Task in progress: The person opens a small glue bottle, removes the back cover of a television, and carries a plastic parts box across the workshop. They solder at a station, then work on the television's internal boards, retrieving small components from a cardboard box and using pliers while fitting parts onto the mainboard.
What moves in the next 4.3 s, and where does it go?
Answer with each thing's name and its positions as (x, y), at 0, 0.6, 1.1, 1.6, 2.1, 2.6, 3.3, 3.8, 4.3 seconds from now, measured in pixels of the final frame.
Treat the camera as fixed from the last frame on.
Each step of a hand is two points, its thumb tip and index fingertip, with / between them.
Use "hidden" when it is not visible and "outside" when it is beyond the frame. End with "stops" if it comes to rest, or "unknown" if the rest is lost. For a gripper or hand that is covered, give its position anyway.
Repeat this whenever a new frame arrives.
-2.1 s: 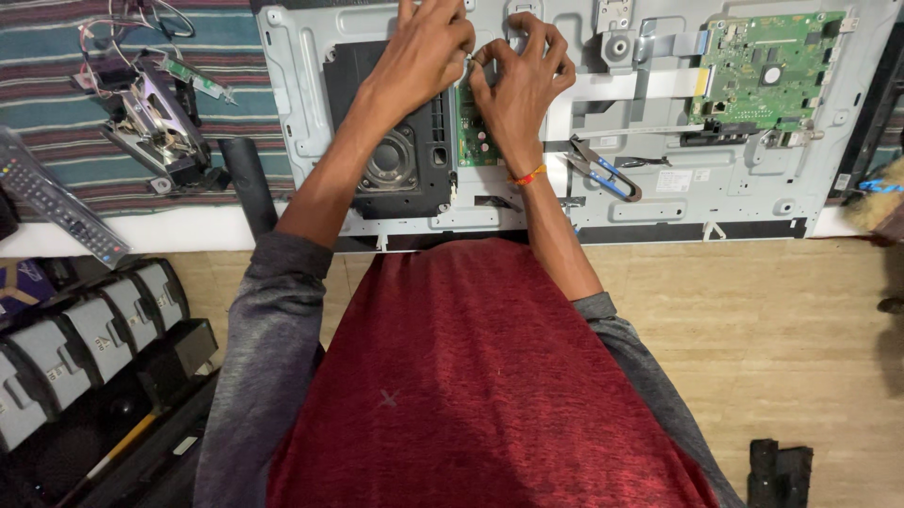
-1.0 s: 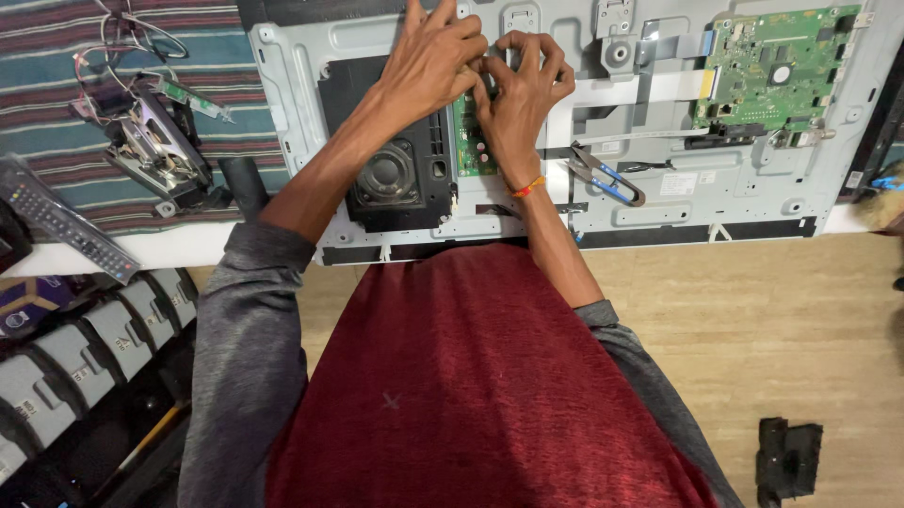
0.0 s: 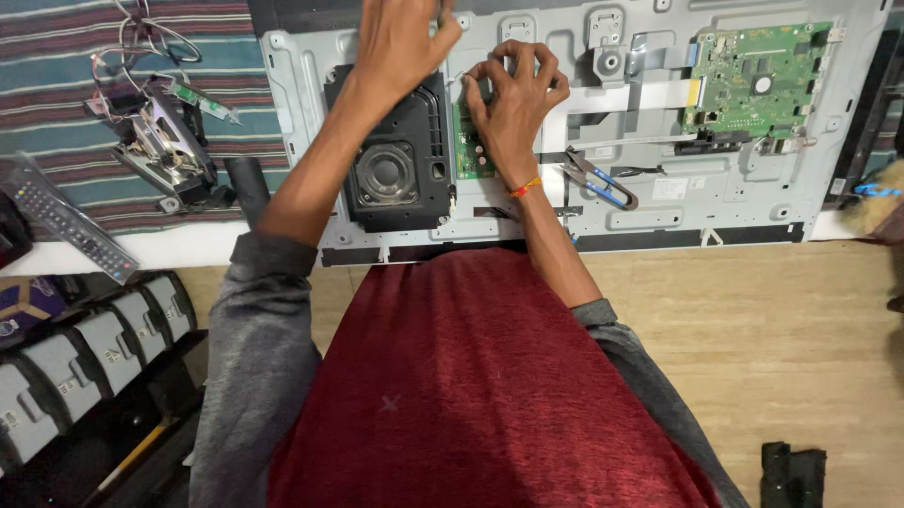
small wire connector: hidden (464, 73) (468, 74) (469, 66) (474, 71) (484, 84) hidden hidden (484, 77)
left hand: (448, 30)/(446, 14) (470, 55)/(454, 53) (464, 78)/(464, 62) (468, 61)/(464, 55) (474, 75)/(473, 64) (478, 80)/(476, 74) (479, 68)/(476, 62) (481, 77)/(480, 71) (483, 67)/(478, 61)
right hand: (468, 82)/(476, 78) (476, 76)/(486, 74) (474, 78)/(485, 71) (479, 72)/(480, 59) (481, 79)/(488, 63) (507, 67)/(513, 56) (486, 71)/(492, 61) (500, 74)/(506, 64) unknown

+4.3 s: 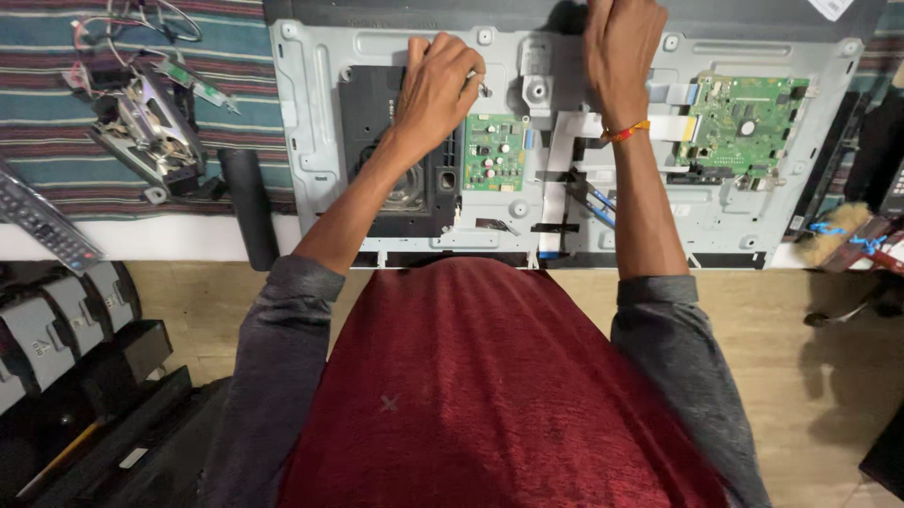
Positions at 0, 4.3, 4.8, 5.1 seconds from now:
left hand: (483, 78)/(478, 72) (435, 75)/(431, 66) (465, 89)/(468, 63) (472, 85)/(475, 64)

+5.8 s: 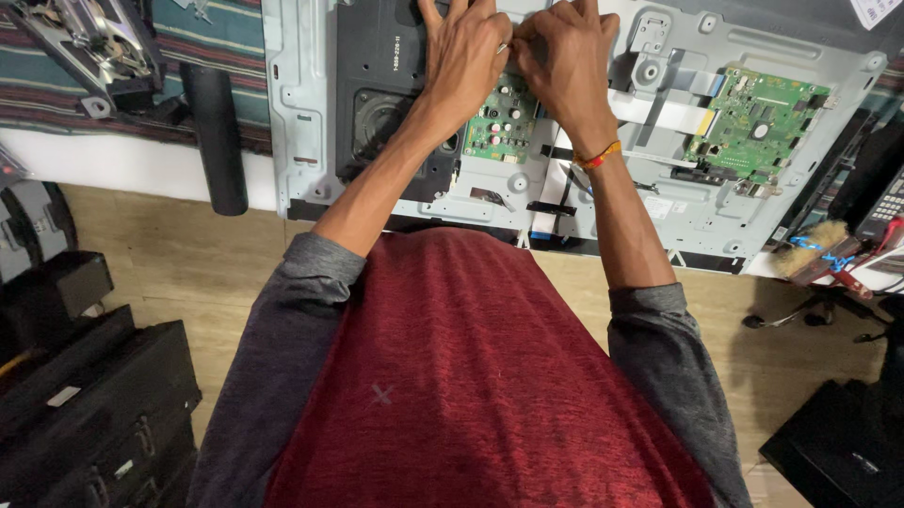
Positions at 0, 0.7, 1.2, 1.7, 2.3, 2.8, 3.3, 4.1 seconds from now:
small wire connector: hidden hidden hidden (556, 146) (508, 247) (575, 315) (684, 357) (775, 415)
left hand: (505, 48)/(500, 43) (499, 51)/(501, 41) (503, 59)/(503, 50) (481, 78)/(481, 22) (521, 215)/(530, 203) (578, 321)/(582, 312) (683, 366)/(683, 357) (774, 419)/(770, 409)
right hand: (523, 50)/(523, 43) (516, 48)/(530, 38) (548, 34)/(553, 25) (552, 152)/(547, 170) (512, 245)/(518, 243) (566, 318)/(570, 316) (660, 383)/(665, 380) (814, 457)/(819, 455)

